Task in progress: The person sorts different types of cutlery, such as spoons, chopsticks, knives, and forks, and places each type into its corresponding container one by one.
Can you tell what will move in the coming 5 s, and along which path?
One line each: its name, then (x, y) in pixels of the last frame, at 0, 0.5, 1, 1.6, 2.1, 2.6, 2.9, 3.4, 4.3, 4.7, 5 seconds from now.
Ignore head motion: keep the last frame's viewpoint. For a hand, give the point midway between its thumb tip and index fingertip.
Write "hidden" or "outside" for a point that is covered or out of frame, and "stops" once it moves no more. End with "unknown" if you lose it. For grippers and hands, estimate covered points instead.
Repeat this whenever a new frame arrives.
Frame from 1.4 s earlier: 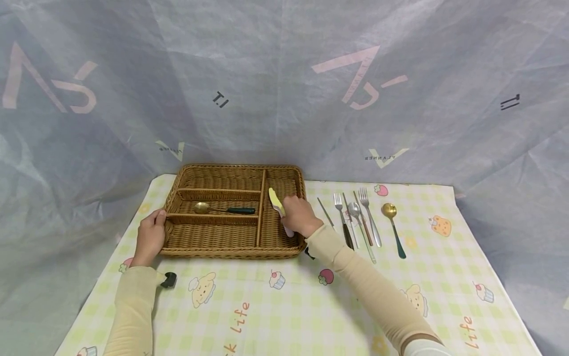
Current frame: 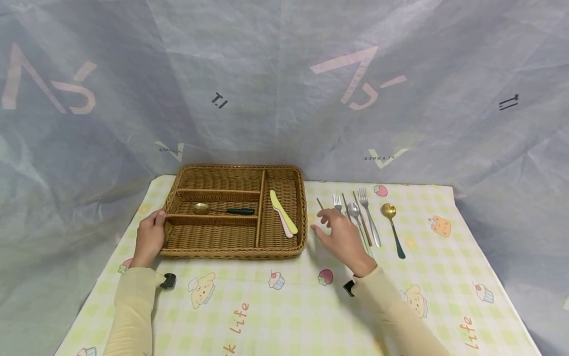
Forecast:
gold spoon with green handle: (394, 229) (394, 229) (394, 229) (394, 229) (394, 230) (394, 230) (394, 229) (394, 230) (395, 236) (396, 239) (396, 241)
right hand: (315, 222) (343, 234) (362, 246) (398, 242) (400, 237) (400, 244) (401, 244) (400, 244) (402, 251) (402, 255) (402, 257)

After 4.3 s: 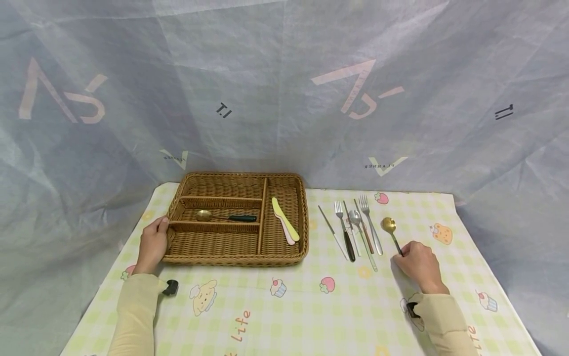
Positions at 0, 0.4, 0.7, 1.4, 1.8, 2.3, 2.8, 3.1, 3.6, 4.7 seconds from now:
gold spoon with green handle: (396, 242) (397, 246) (397, 247) (396, 248) (397, 247) (398, 245) (394, 238) (385, 231) (354, 217) (280, 210)
right hand: (403, 258) (404, 262) (404, 263) (404, 265) (404, 263) (403, 259) (399, 252) (390, 244) (362, 229) (289, 220)

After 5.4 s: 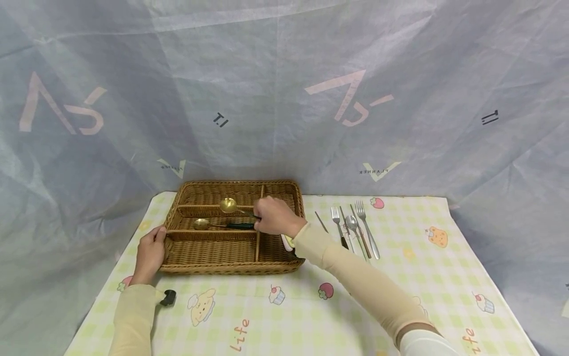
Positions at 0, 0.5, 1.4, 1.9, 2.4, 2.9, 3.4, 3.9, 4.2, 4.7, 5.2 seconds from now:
gold spoon with green handle: (252, 215) (231, 217) (223, 223) stops
right hand: (263, 219) (241, 218) (229, 224) (233, 221) (237, 221) (268, 222) (312, 242) (364, 240) (371, 234) (371, 236) (373, 241)

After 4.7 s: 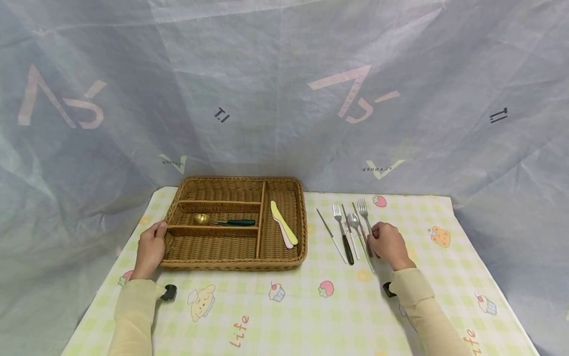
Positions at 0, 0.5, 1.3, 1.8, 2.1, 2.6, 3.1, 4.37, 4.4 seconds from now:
all-silver fork: (370, 227) (371, 231) (380, 253) (386, 260) (386, 256) (366, 247) (327, 228) (239, 192) (238, 191)
right hand: (373, 235) (375, 240) (385, 261) (390, 268) (390, 264) (367, 254) (332, 233) (245, 192) (244, 192)

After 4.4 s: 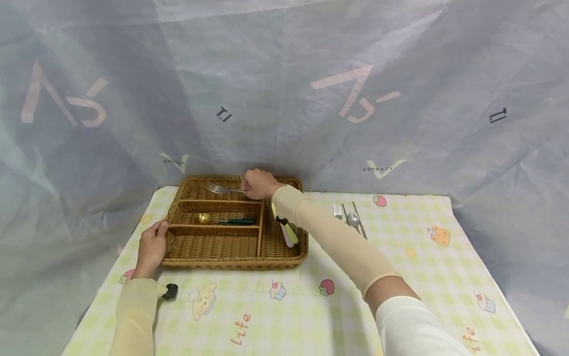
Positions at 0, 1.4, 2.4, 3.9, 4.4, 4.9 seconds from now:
all-silver fork: (239, 191) (231, 199) (224, 199) stops
right hand: (245, 191) (239, 195) (281, 222) (369, 234) (366, 231) (371, 237)

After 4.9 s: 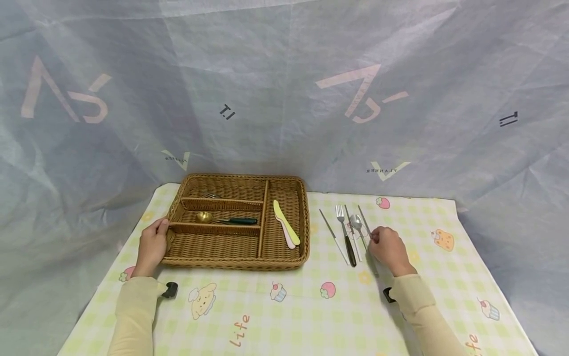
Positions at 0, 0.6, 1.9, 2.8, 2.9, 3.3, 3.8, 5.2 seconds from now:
metal chopstick with brown handle: (370, 232) (377, 247) (381, 251) (302, 234) (292, 233) (261, 233) (232, 237) (224, 251)
right hand: (374, 240) (383, 258) (389, 267) (314, 245) (305, 245) (281, 239) (247, 239) (239, 244)

